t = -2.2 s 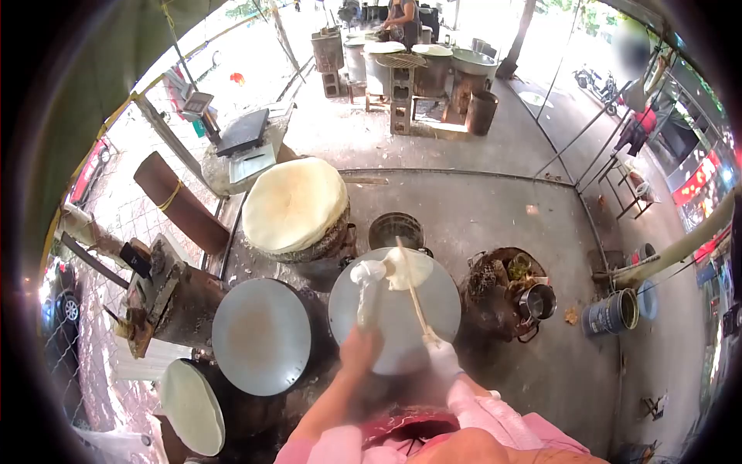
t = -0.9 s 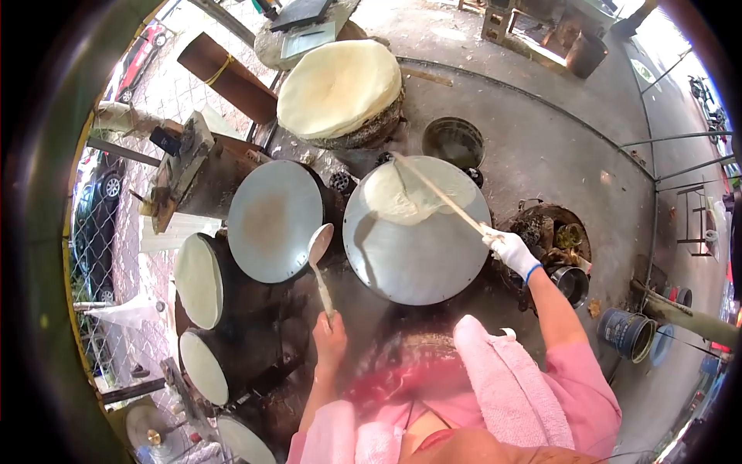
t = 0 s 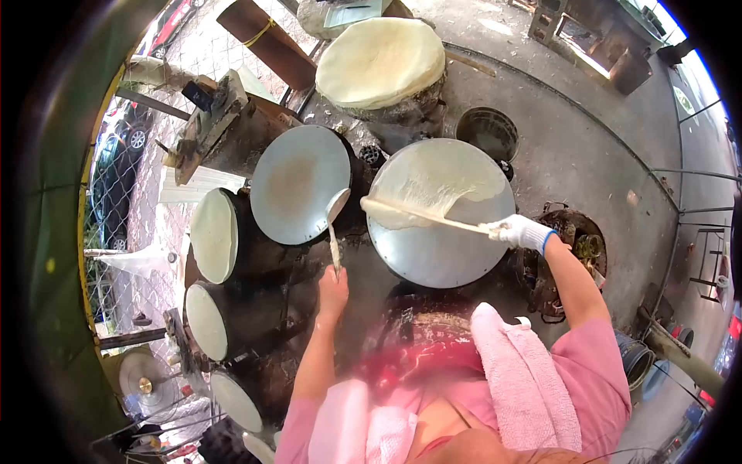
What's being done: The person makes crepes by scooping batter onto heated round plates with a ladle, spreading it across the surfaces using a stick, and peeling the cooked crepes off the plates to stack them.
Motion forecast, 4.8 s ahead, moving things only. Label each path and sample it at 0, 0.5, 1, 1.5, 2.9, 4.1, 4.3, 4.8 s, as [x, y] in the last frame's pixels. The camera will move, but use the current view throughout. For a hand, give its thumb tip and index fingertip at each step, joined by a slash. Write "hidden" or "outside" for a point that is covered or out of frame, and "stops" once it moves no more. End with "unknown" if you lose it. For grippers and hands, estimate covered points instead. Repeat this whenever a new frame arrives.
metal ladle: [334, 241] [363, 266] [302, 258] [281, 284] [354, 297] [426, 251] [403, 244] [264, 179]
long wooden spreading stick: [438, 219] [444, 244] [378, 253] [401, 284] [455, 213] [435, 279] [487, 288] [397, 237]
left hand: [344, 270]/[340, 275] [357, 299]/[351, 298] [311, 298]/[313, 299] [291, 314]/[291, 320] [362, 331]/[360, 335] [433, 255]/[433, 263] [388, 248]/[393, 259] [268, 191]/[275, 201]
right hand: [494, 237]/[488, 229] [495, 263]/[489, 255] [380, 284]/[377, 290] [411, 301]/[416, 306] [488, 261]/[499, 242] [443, 312]/[440, 304] [479, 311]/[480, 300] [416, 285]/[425, 271]

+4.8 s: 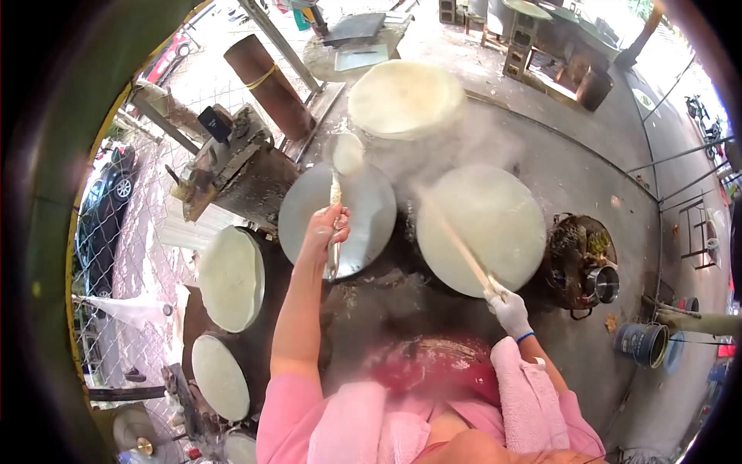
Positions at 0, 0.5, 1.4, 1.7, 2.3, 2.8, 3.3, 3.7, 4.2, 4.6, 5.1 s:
metal ladle: [336, 191] [292, 196] [260, 234] [255, 244] [252, 277] [258, 280] [279, 273] [299, 287] [246, 303] [271, 276] [305, 226]
long wooden spreading stick: [461, 249] [361, 209] [328, 209] [333, 206] [335, 179] [328, 210] [325, 225] [339, 235] [342, 254] [355, 229] [363, 254]
left hand: [340, 203]/[347, 215] [302, 220]/[300, 220] [268, 261]/[269, 267] [265, 270]/[268, 275] [269, 296]/[272, 301] [272, 300]/[270, 305] [283, 296]/[278, 299] [294, 319]/[295, 319] [253, 334]/[255, 333] [279, 311]/[279, 310] [311, 262]/[310, 264]
right hand: [489, 289]/[491, 276] [365, 251]/[377, 242] [359, 230]/[363, 226] [360, 220]/[363, 219] [370, 190]/[369, 189] [366, 202]/[366, 203] [366, 213]/[367, 215] [351, 267]/[350, 274] [338, 276]/[340, 287] [366, 260]/[376, 273] [386, 267]/[394, 264]

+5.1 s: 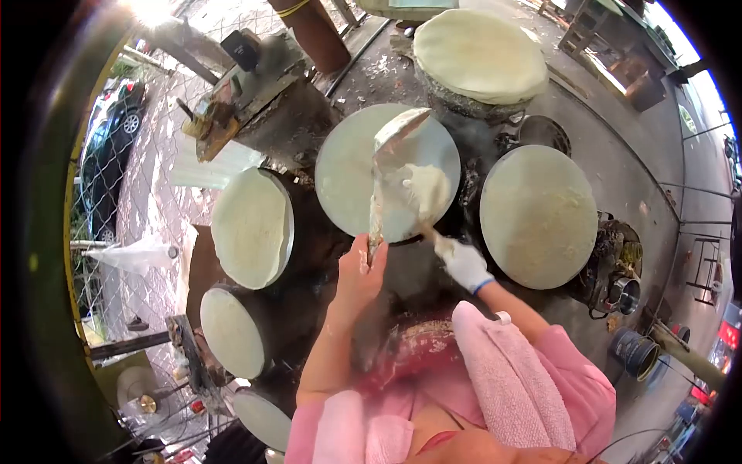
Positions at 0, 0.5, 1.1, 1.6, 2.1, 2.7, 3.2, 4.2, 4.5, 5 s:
metal ladle: [377, 195] [352, 219] [365, 219] [353, 231] [352, 192] [352, 185] [365, 187] [206, 363] [199, 379] [213, 392]
long wooden spreading stick: [420, 223] [421, 117] [458, 198] [432, 196] [456, 221] [404, 180] [401, 201] [262, 212] [229, 185] [175, 159]
round pale crepe: [250, 227] [250, 227] [250, 227] [250, 227] [250, 227] [250, 227] [250, 227] [250, 227] [244, 238] [214, 240]
left hand: [382, 243]/[379, 244] [366, 264]/[364, 265] [378, 248]/[378, 256] [369, 248]/[369, 256] [364, 203]/[362, 209] [361, 199]/[364, 206] [366, 186]/[369, 186] [213, 377]/[217, 373] [207, 393]/[209, 388] [225, 402]/[224, 394]
right hand: [446, 243]/[452, 238] [442, 133]/[451, 114] [465, 221]/[461, 214] [461, 228]/[457, 219] [470, 256]/[471, 242] [425, 242]/[429, 228] [431, 242]/[430, 235] [268, 240]/[289, 210] [246, 227]/[251, 203] [209, 205]/[208, 186]

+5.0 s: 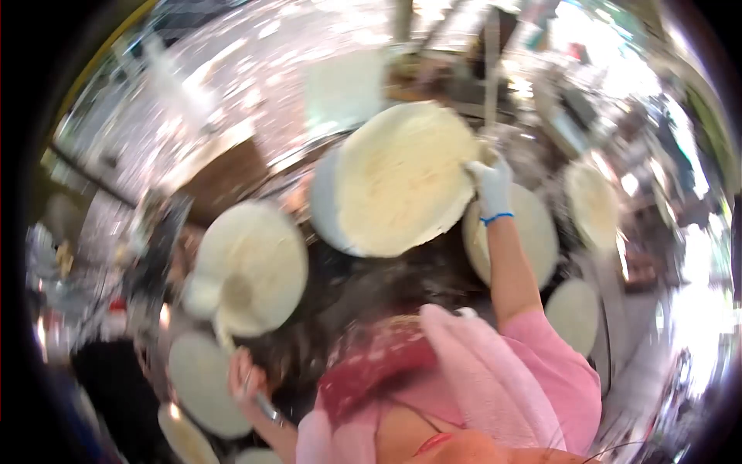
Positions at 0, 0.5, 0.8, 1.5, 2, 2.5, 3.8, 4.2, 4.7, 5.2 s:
metal ladle: [225, 336] [325, 296] [335, 317] [243, 423] [227, 454] [223, 416] [448, 422] outside outside outside
long wooden spreading stick: [490, 99] [618, 128] [574, 185] [329, 291] [211, 339] [193, 158] hidden [446, 353] outside outside
round pale crepe: [403, 179] [632, 200] [610, 207] [585, 229] [585, 229] [585, 229] hidden hidden hidden hidden
round pale crepe: [252, 268] [252, 268] [252, 268] [252, 268] [249, 270] [254, 207] [592, 208] [592, 208] hidden hidden
left hand: [242, 362]/[241, 348] [315, 325]/[336, 315] [324, 348]/[346, 341] [255, 438]/[263, 431] outside/[247, 462] [233, 435]/[243, 434] [448, 444]/[462, 443] outside outside outside
right hand: [475, 162]/[480, 147] [645, 179]/[643, 166] [600, 214]/[599, 202] [386, 317]/[382, 287] [235, 334]/[226, 317] [237, 207]/[240, 188] [612, 249]/[612, 252] [479, 383]/[484, 362] outside outside

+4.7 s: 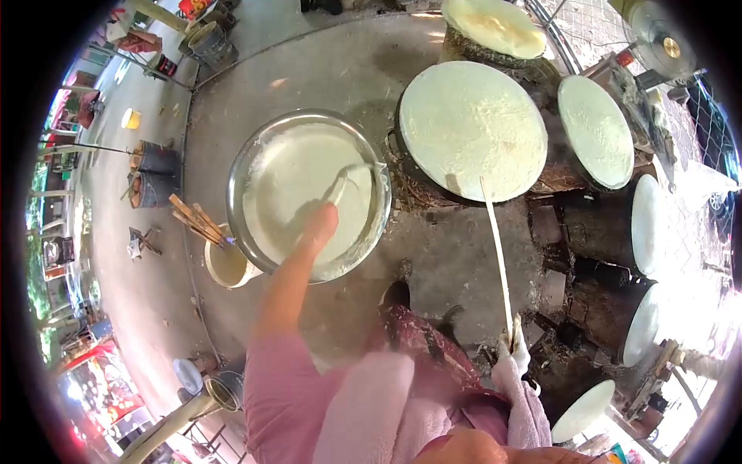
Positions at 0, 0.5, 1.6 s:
metal ladle: [337, 195] [352, 265] [499, 222]
long wooden spreading stick: [501, 267] [402, 290] [579, 285]
left hand: [335, 210]/[329, 216] [353, 273]/[363, 285] [488, 268]/[491, 283]
right hand: [503, 340]/[520, 321] [444, 340]/[446, 323] [558, 339]/[567, 327]

